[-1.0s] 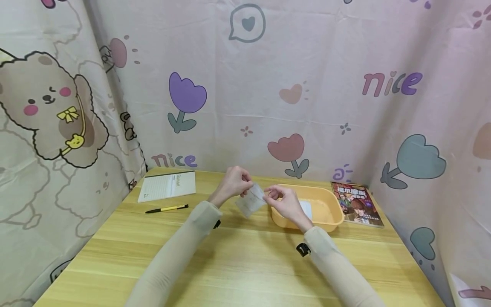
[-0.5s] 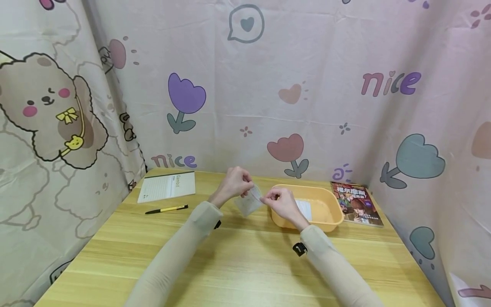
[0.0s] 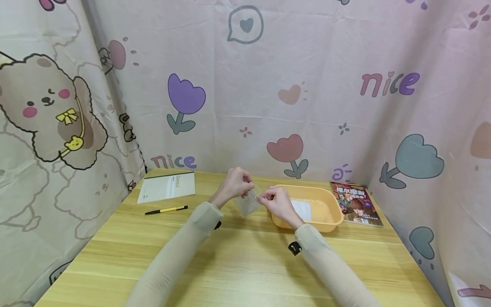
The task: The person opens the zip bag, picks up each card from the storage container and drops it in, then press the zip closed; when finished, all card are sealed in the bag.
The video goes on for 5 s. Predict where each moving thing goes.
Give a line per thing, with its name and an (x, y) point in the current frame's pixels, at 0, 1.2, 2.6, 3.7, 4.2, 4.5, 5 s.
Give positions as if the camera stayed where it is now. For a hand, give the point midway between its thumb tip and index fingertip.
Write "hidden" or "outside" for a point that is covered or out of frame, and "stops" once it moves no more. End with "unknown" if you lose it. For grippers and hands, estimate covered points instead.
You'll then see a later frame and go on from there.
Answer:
white paper card: (301, 209) (301, 209) (301, 209) (289, 209) stops
right hand: (253, 202) (262, 195) (287, 207) (286, 210) stops

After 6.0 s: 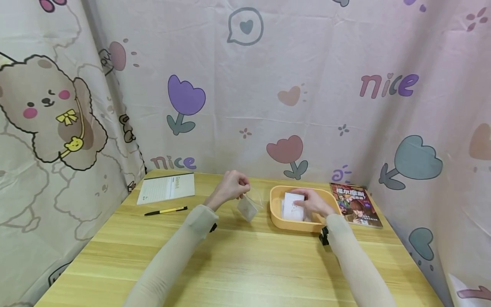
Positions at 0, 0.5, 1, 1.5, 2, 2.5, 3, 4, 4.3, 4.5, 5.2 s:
white paper card: (294, 206) (294, 198) (283, 192) (274, 184) (269, 186) (263, 191) (257, 195) (251, 204) (248, 205) (248, 206) (245, 209)
right hand: (289, 199) (293, 190) (286, 186) (280, 182) (273, 185) (266, 189) (259, 192) (254, 199) (253, 201) (252, 203) (249, 205)

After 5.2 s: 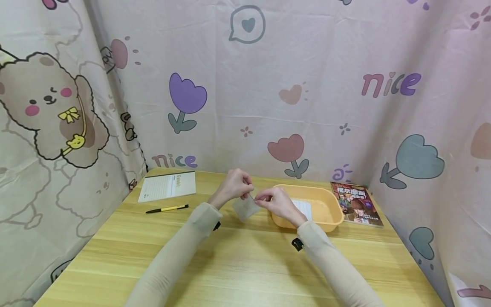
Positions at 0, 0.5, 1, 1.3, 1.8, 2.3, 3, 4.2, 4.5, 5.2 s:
white paper card: (303, 209) (303, 209) (303, 209) (303, 209) (303, 209) (303, 209) (296, 208) (294, 205) (294, 205) (291, 195)
right hand: (250, 203) (254, 197) (264, 193) (277, 189) (289, 196) (292, 205) (291, 208) (292, 207) (294, 201) (298, 188)

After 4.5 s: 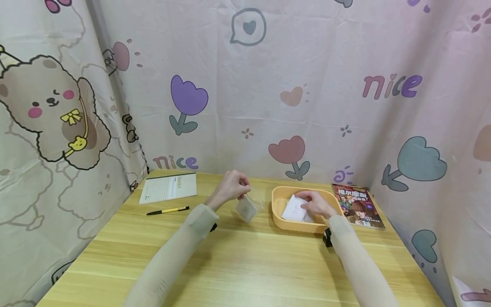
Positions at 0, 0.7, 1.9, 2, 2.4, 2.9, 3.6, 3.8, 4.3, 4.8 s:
white paper card: (295, 208) (294, 198) (272, 191) (270, 191) (271, 190) (272, 185) (267, 191) (263, 194) (256, 199) (252, 206)
right hand: (295, 203) (299, 189) (280, 182) (279, 182) (278, 182) (278, 180) (270, 185) (266, 188) (260, 193) (256, 201)

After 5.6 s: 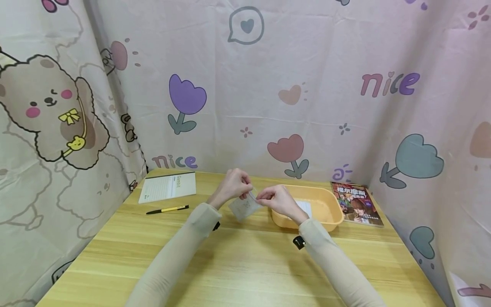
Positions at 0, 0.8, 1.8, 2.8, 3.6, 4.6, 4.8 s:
right hand: (252, 203) (251, 201) (274, 190) (297, 199) (295, 208) stops

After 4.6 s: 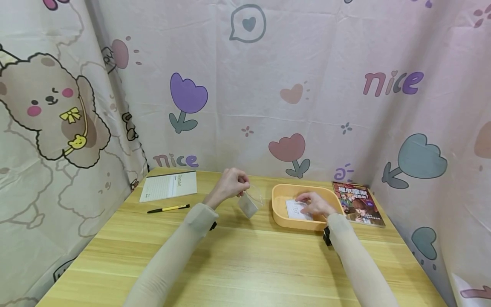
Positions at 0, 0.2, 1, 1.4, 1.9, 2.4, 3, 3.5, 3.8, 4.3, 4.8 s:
white paper card: (298, 210) (297, 210) (298, 208) (299, 205) (298, 197) (292, 192) (281, 184) (271, 182) (269, 181) (267, 185) (259, 192)
right hand: (295, 209) (295, 208) (295, 208) (297, 200) (300, 191) (294, 185) (287, 174) (279, 175) (278, 176) (274, 180) (265, 185)

